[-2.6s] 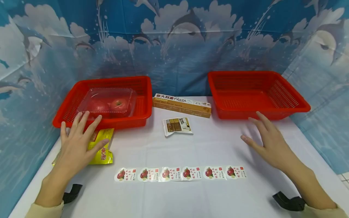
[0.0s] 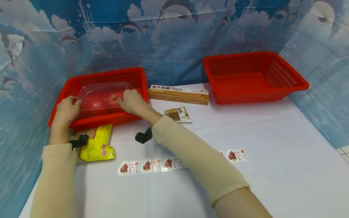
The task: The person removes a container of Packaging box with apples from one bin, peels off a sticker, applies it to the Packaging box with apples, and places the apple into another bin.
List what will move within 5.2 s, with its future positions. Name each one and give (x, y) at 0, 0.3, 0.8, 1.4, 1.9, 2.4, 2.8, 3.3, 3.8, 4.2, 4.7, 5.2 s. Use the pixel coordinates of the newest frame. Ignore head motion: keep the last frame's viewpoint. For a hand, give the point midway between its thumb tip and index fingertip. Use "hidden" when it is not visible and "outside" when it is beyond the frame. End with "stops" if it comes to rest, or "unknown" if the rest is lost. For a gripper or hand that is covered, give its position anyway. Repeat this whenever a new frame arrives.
clear plastic box of apples: (105, 99) (102, 99) (101, 96) (103, 88) (124, 93) (149, 102) (167, 114) (181, 128) stops
left hand: (84, 98) (84, 99) (81, 93) (80, 83) (97, 86) (120, 94) (140, 105) (157, 120) (160, 122) (160, 119) (159, 120) (150, 122)
right hand: (127, 103) (128, 101) (129, 92) (139, 77) (163, 82) (189, 94) (208, 104) (216, 111) (213, 117) (212, 114) (212, 116) (214, 111)

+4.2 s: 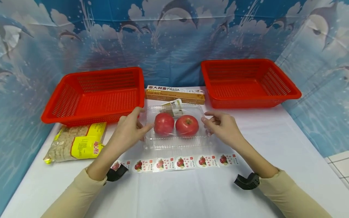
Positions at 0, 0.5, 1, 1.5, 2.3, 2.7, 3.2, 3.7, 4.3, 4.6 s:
apple label sticker: (122, 165) (122, 165) (122, 165) (122, 165) (122, 165) (122, 165) (115, 166) (117, 165) (117, 166) (116, 169)
left hand: (156, 119) (155, 121) (146, 122) (136, 133) (120, 150) (120, 153) (115, 157) (112, 154) (114, 155) (115, 157)
right hand: (208, 117) (207, 119) (209, 114) (208, 114) (165, 141) (127, 166) (118, 171) (122, 157) (122, 163) (120, 166)

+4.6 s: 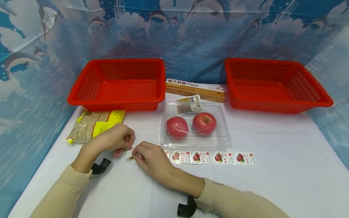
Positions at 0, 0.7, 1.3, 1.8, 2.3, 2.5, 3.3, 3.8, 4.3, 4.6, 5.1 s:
apple label sticker: (133, 158) (138, 165) (168, 140) (182, 130) (191, 118) (193, 116) (192, 118) stops
left hand: (134, 147) (135, 149) (140, 140) (172, 125) (189, 112) (193, 112) (193, 113) (193, 114) (192, 114) (192, 113) (190, 111)
right hand: (139, 156) (145, 162) (177, 134) (192, 125) (204, 115) (205, 113) (204, 115) (202, 117) (203, 117) (200, 119) (197, 120)

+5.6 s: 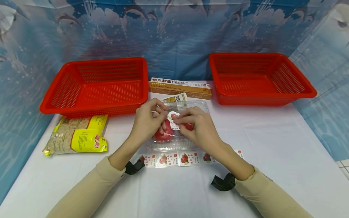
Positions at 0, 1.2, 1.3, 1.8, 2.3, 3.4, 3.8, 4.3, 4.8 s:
clear plastic box of apples: (178, 125) (178, 125) (178, 125) (178, 125) (178, 125) (180, 124) (183, 120) (187, 113) (207, 103)
apple label sticker: (174, 121) (175, 121) (175, 120) (175, 120) (175, 120) (176, 118) (180, 113) (184, 106) (203, 96)
left hand: (173, 111) (172, 111) (171, 110) (167, 108) (154, 118) (155, 124) (156, 119) (157, 111) (178, 101)
right hand: (182, 124) (185, 124) (185, 125) (196, 120) (213, 112) (215, 117) (221, 113) (226, 108) (246, 97)

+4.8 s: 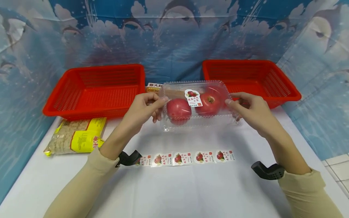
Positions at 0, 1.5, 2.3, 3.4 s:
clear plastic box of apples: (196, 104) (247, 75) (254, 76) (247, 84)
apple label sticker: (193, 97) (245, 65) (249, 69) (244, 82)
left hand: (171, 103) (224, 71) (236, 73) (231, 82)
right hand: (233, 99) (284, 69) (284, 73) (276, 88)

